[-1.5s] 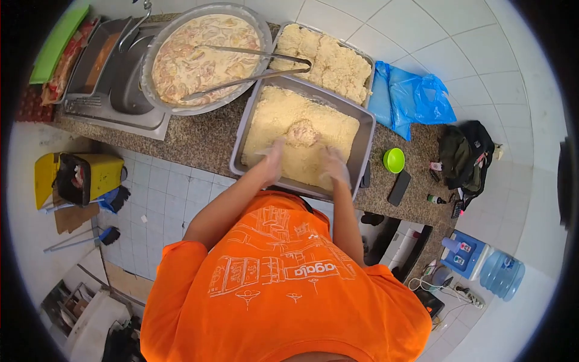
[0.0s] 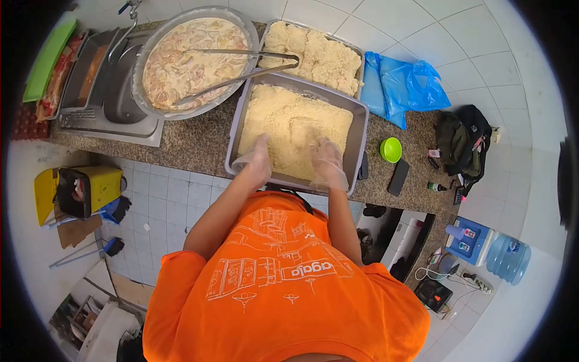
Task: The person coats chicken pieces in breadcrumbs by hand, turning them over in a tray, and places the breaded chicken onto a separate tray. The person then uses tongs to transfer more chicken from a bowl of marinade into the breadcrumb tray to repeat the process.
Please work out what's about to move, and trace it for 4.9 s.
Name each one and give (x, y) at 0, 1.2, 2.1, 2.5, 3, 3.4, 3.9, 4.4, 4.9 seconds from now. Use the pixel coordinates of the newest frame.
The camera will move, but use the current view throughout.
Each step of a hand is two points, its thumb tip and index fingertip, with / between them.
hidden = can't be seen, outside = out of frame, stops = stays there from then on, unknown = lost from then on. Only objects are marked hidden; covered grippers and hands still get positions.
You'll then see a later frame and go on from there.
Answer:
breaded chicken piece: (303, 132) (304, 126) (339, 78) (338, 53) stops
clump of breadcrumbs: hidden hidden hidden hidden hidden hidden hidden (252, 150) (269, 135)
left hand: (269, 128)/(276, 133) (258, 133)/(259, 142) (253, 135)/(259, 141) (252, 138)/(260, 144) (251, 137)/(251, 140) (250, 141)/(252, 140) (242, 146)/(246, 145) (227, 159)/(235, 159) (245, 132)/(257, 132)
right hand: (308, 146)/(317, 138) (305, 126)/(310, 112) (348, 69)/(346, 60) (334, 45)/(338, 42) (316, 57)/(318, 51) (254, 92)/(255, 92) (253, 111)/(253, 112) (247, 129)/(247, 134) (274, 136)/(274, 134)

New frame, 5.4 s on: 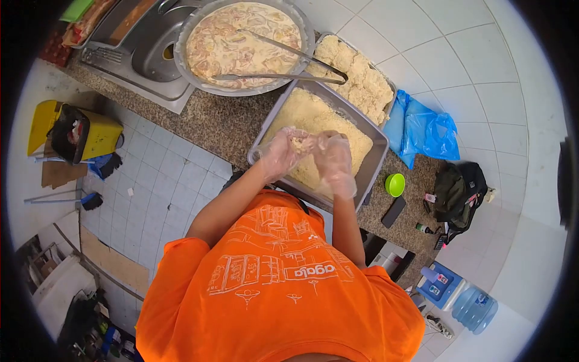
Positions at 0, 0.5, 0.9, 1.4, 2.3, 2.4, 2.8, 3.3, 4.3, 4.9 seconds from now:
clump of breadcrumbs: (298, 144) (287, 145) (286, 145) (285, 145) (289, 141) (296, 140) (319, 152) (324, 165) (89, 198) hidden
left hand: (293, 127)/(305, 131) (282, 128)/(292, 133) (281, 129)/(289, 130) (279, 129)/(287, 129) (283, 126)/(292, 129) (289, 124)/(299, 127) (317, 134)/(330, 139) (321, 147)/(331, 150) (83, 195)/(81, 191) (42, 145)/(43, 144)
right hand: (319, 139)/(321, 132) (334, 99)/(335, 98) (312, 86)/(313, 85) (306, 81)/(307, 76) (325, 110)/(317, 105) (317, 129)/(313, 123) (328, 160)/(328, 152) (354, 168)/(355, 159) (112, 136)/(111, 138) (68, 103)/(69, 104)

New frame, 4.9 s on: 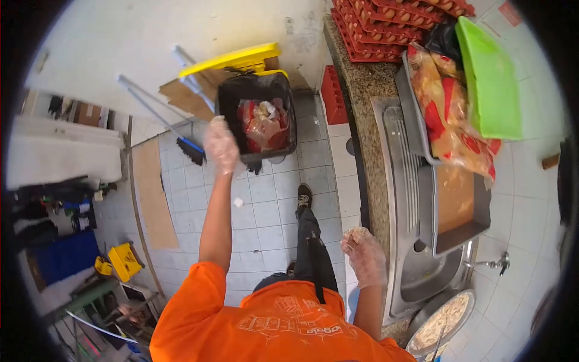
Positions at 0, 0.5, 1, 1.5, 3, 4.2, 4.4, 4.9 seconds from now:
left hand: (226, 125)/(227, 120) (241, 119)/(248, 120) (349, 292)/(359, 291) outside outside outside outside outside
right hand: (359, 232)/(356, 231) (345, 179)/(341, 175) (364, 356)/(364, 349) outside outside outside outside outside

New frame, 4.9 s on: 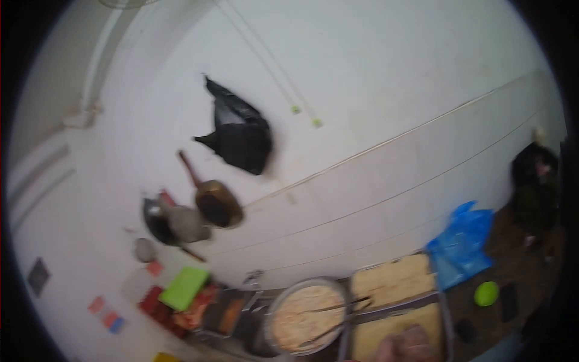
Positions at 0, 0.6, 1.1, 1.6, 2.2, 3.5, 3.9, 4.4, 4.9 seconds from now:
metal tongs: (335, 320) (335, 320) (335, 320) (335, 320) (315, 312) (404, 331) (362, 311) (334, 300) (366, 317)
marinated chicken piece: hidden hidden hidden hidden (291, 321) (367, 337) (365, 355) stops
marinated chicken piece: hidden hidden hidden hidden hidden hidden hidden (295, 306) (319, 316)
left hand: (402, 348)/(402, 345) (397, 335)/(411, 335) (382, 335)/(398, 331) (357, 354)/(360, 356) outside outside stops
right hand: (390, 340)/(389, 327) (401, 338)/(398, 338) (387, 329)/(391, 324) (323, 326)/(329, 306) (299, 320)/(302, 310) (387, 342)/(394, 338) (341, 320)/(348, 311) (317, 301)/(320, 301) (344, 328)/(351, 326)

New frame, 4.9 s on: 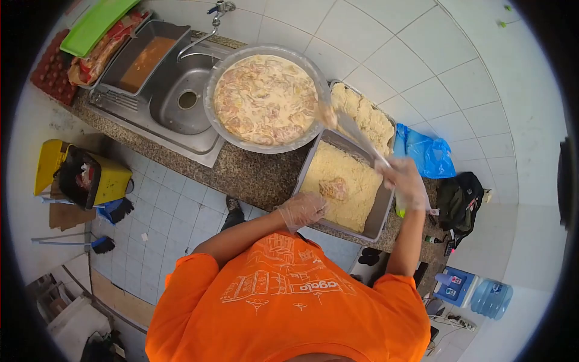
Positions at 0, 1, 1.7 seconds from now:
metal tongs: (373, 155) (344, 143) (381, 191)
marinated chicken piece: (326, 115) (321, 188) (321, 188)
marinated chicken piece: hidden (299, 115) (340, 179)
right hand: (379, 164)/(378, 164) (342, 150)/(347, 151) (380, 199)/(385, 195)

